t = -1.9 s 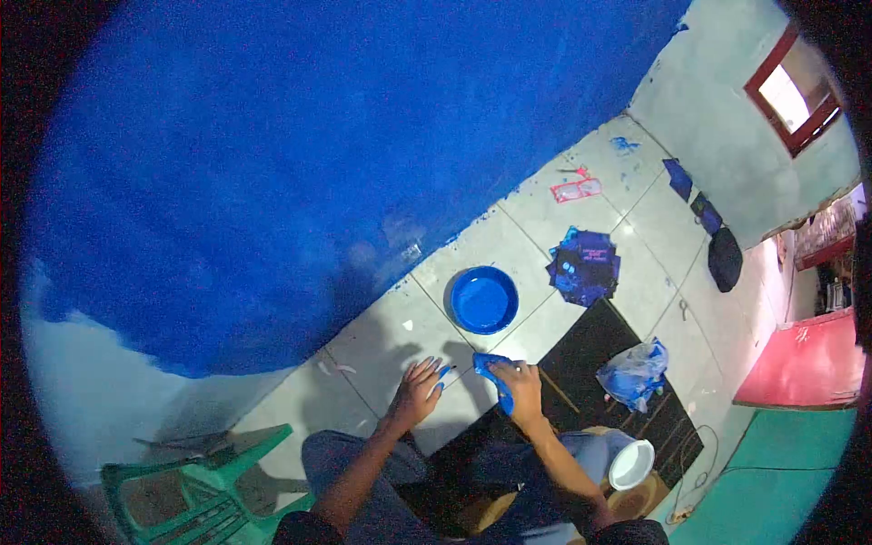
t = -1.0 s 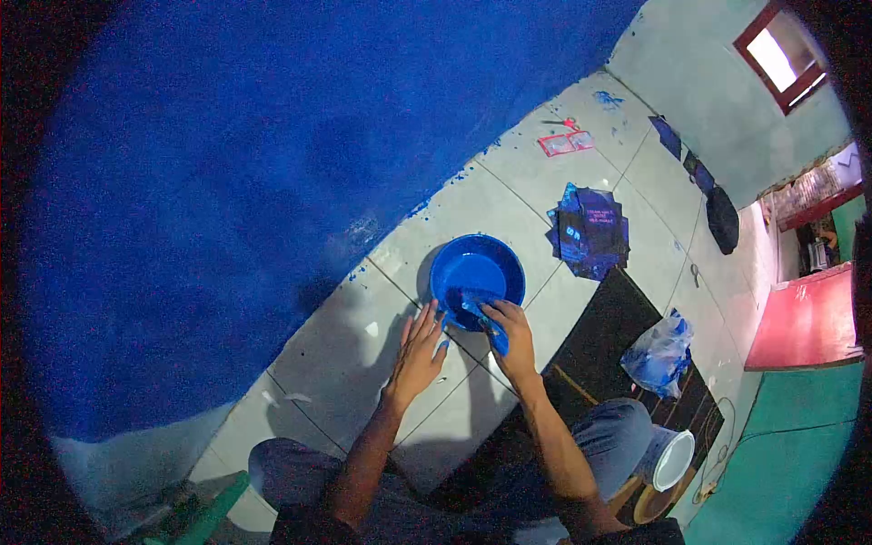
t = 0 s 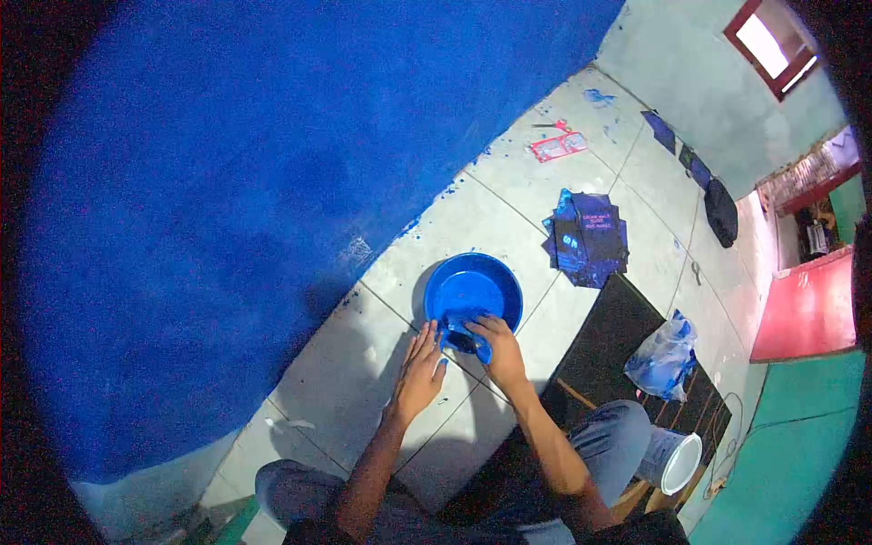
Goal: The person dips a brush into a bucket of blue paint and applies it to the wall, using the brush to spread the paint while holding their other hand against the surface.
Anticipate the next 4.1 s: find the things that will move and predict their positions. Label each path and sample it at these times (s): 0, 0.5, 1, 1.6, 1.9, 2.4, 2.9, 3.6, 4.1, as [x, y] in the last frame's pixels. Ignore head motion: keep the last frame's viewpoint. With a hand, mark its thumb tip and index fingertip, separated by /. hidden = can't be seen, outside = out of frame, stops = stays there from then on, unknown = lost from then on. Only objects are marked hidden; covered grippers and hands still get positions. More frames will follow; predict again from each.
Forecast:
blue paint-covered paintbrush: [471, 337] [485, 364] [477, 379] [475, 377] [473, 372] [478, 377] stops
right hand: [468, 348]/[469, 320] [492, 369]/[480, 346] [487, 377]/[477, 357] [481, 378]/[469, 354] stops

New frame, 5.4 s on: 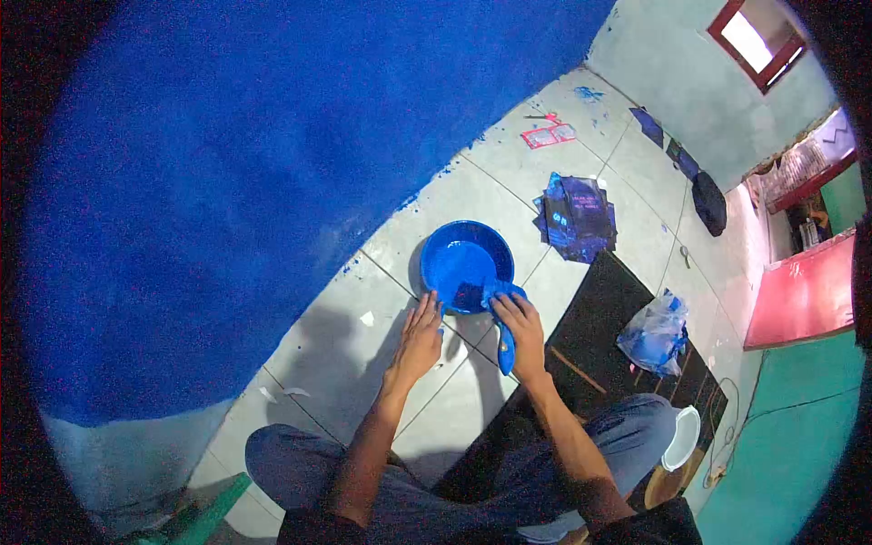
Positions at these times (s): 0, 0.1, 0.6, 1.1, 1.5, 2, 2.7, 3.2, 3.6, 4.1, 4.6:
blue paint-covered paintbrush: [504, 324] [495, 337] [458, 346] [320, 343] [320, 333] [57, 245] hidden hidden hidden [61, 230] [69, 213]
left hand: [436, 330]/[438, 301] [444, 328]/[446, 298] [401, 339]/[404, 303] [212, 370]/[182, 332] [167, 393]/[131, 363] unknown
right hand: [498, 326]/[494, 297] [493, 339]/[485, 312] [454, 335]/[447, 305] [299, 342]/[278, 307] [305, 323]/[280, 314] unknown

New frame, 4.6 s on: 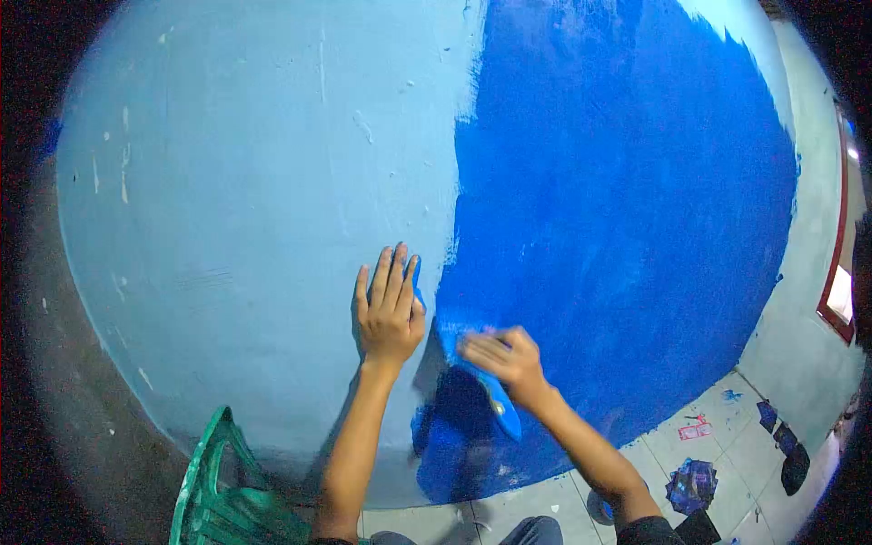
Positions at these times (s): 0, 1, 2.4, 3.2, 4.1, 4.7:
blue paint-covered paintbrush: [482, 375] [512, 316] [505, 342] [511, 263] [455, 419] [473, 412]
left hand: [410, 294]/[412, 255] [410, 294]/[412, 253] [407, 295]/[412, 253] [406, 294]/[412, 256] [399, 354]/[400, 320] [403, 361]/[400, 326]
right hand: [480, 359]/[461, 347] [510, 299]/[495, 284] [505, 324]/[491, 309] [516, 240]/[499, 213] [458, 417]/[438, 401] [472, 406]/[454, 384]

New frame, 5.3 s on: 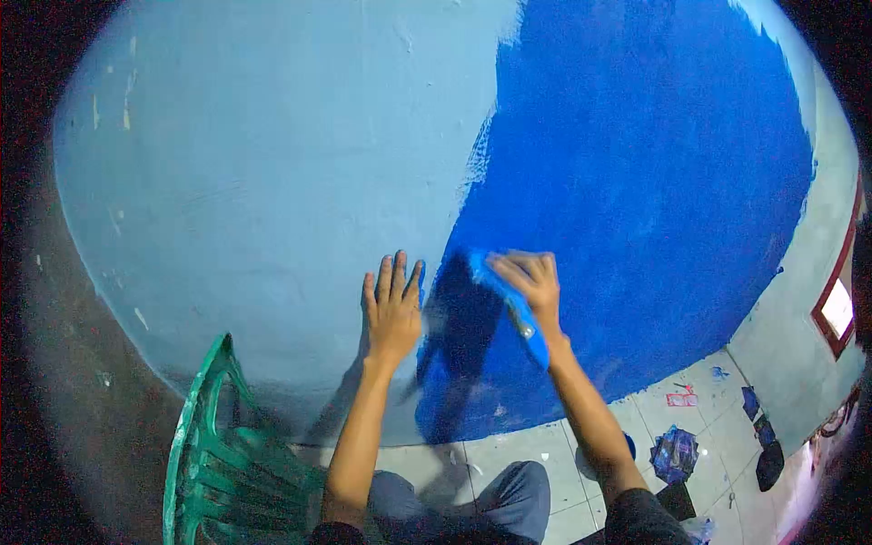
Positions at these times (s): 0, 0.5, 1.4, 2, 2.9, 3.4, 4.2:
blue paint-covered paintbrush: [512, 302] [487, 339] [456, 358] [447, 391] [450, 352] [501, 285] [476, 406]
right hand: [502, 285]/[489, 258] [485, 320]/[464, 303] [462, 349]/[442, 334] [453, 378]/[433, 364] [457, 340]/[437, 321] [499, 267]/[496, 241] [477, 399]/[463, 383]

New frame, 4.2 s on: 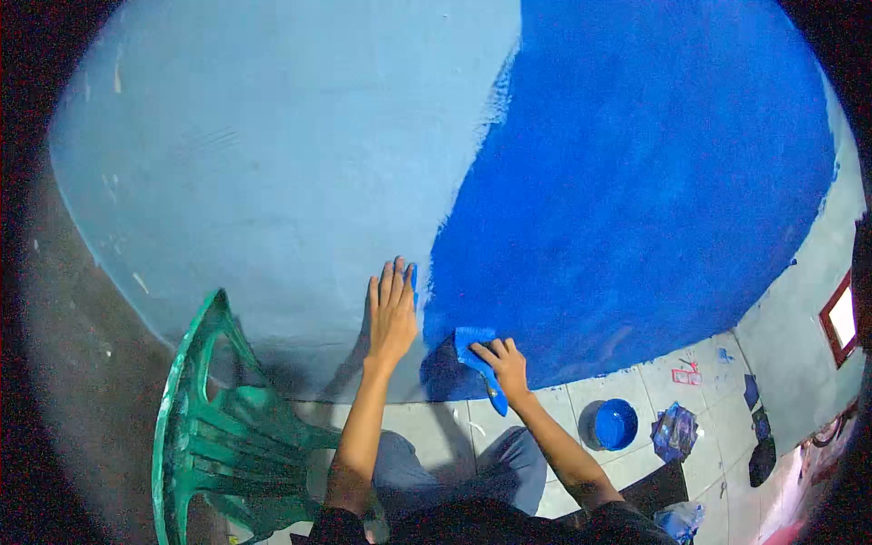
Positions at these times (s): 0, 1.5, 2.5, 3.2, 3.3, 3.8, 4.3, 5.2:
blue paint-covered paintbrush: [484, 367] [440, 369] [502, 237] [477, 303] [489, 307] [473, 313] [473, 288] [461, 363]
left hand: [409, 297]/[407, 260] [380, 302]/[379, 266] unknown
right hand: [486, 359]/[472, 341] [445, 354]/[423, 343] [506, 209]/[492, 187] [488, 278]/[469, 257] [488, 286]/[465, 270] [480, 297]/[457, 281] [482, 272]/[465, 252] [463, 347]/[453, 332]

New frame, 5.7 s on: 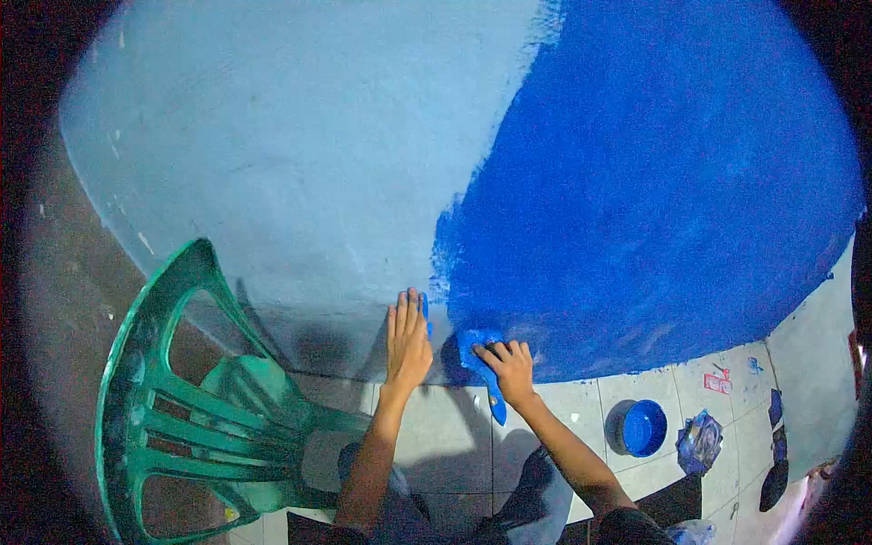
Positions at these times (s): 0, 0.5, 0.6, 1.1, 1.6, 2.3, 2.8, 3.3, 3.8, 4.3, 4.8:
blue paint-covered paintbrush: [486, 369] [484, 394] [475, 397] [464, 392] [463, 374] [456, 379] [456, 380] [474, 386] [501, 366] [475, 371] [458, 358]
left hand: [423, 330]/[420, 294] [439, 362]/[442, 330] [446, 387]/[455, 354] [439, 379]/[444, 358] [419, 332]/[398, 306] [413, 345]/[401, 310] [411, 337]/[404, 308] [430, 344]/[423, 310] [446, 349]/[442, 314] [430, 348]/[428, 317] [415, 346]/[409, 314]
right hand: [490, 358]/[476, 343] [484, 381]/[473, 366] [476, 392]/[464, 377] [466, 389]/[458, 372] [465, 374]/[456, 357] [459, 379]/[445, 367] [461, 377]/[443, 367] [477, 384]/[460, 371] [500, 363]/[490, 350] [477, 368]/[464, 355] [456, 358]/[445, 345]

